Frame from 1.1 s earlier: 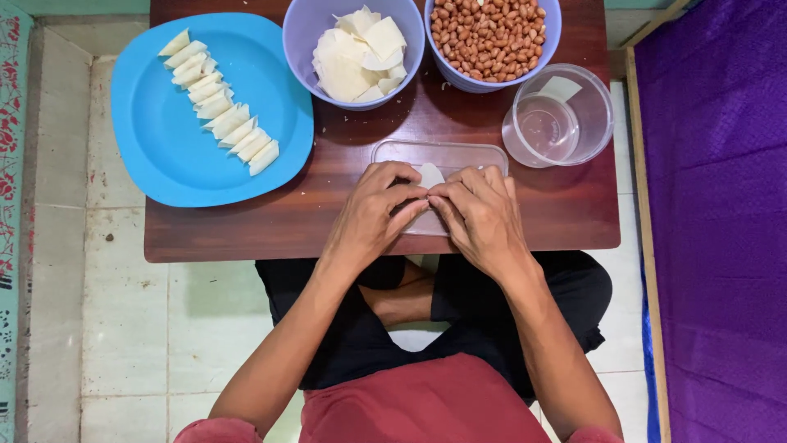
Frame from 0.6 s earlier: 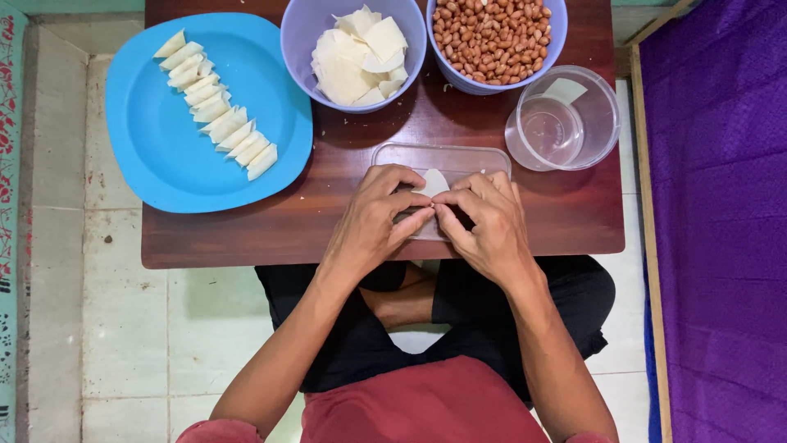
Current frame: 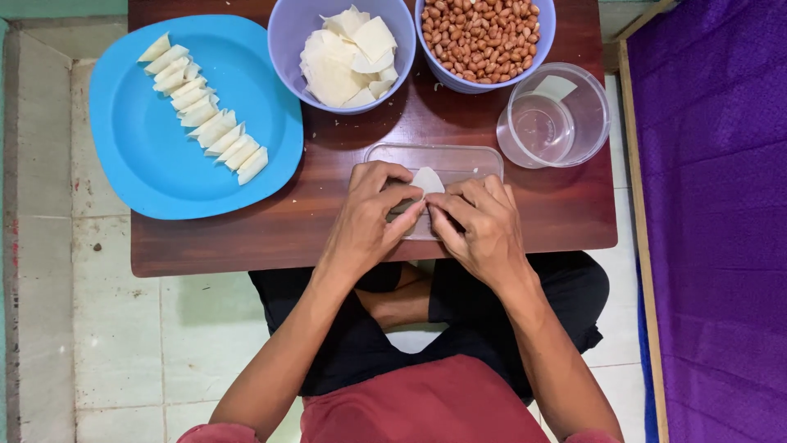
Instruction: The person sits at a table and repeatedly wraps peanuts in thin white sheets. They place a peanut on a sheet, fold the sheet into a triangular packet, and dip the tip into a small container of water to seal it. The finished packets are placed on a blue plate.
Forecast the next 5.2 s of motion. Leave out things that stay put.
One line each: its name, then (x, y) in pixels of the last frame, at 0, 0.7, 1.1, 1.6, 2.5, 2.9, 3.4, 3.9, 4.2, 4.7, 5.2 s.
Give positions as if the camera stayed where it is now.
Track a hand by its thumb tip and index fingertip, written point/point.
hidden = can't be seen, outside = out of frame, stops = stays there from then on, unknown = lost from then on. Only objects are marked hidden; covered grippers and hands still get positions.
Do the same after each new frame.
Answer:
thin white wrapper sheet: (425, 185) (426, 183) (426, 182) (427, 180) (429, 177) (430, 174) (429, 175) (428, 177) (439, 190) (428, 189) (424, 209)
left hand: (423, 206)/(421, 196) (420, 203)/(422, 197) (423, 203)/(423, 197) (425, 195)/(421, 191) (424, 190)/(421, 185) (425, 185)/(421, 181) (425, 181)/(421, 176) (409, 173)/(421, 158) (437, 195)/(440, 180) (429, 195)/(427, 184) (432, 216)/(419, 189)
right hand: (431, 207)/(429, 203) (429, 200)/(428, 198) (430, 197)/(431, 196) (432, 197)/(430, 193) (433, 189)/(433, 188) (433, 186)/(433, 184) (434, 180)/(434, 179) (441, 176)/(437, 177) (450, 189)/(436, 204) (442, 189)/(436, 189) (435, 220)/(420, 210)

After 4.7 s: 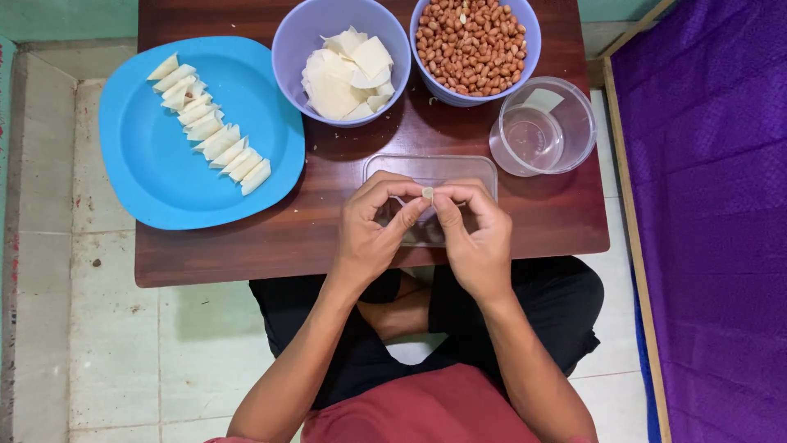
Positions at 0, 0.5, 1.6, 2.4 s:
thin white wrapper sheet: (427, 194) (423, 214) (417, 199) (406, 189)
left hand: (428, 200)/(426, 190) (431, 220)/(418, 195) (417, 199)/(416, 188) (354, 197)/(350, 175)
right hand: (440, 194)/(434, 194) (434, 223)/(420, 214) (422, 195)/(414, 197) (417, 188)/(413, 183)

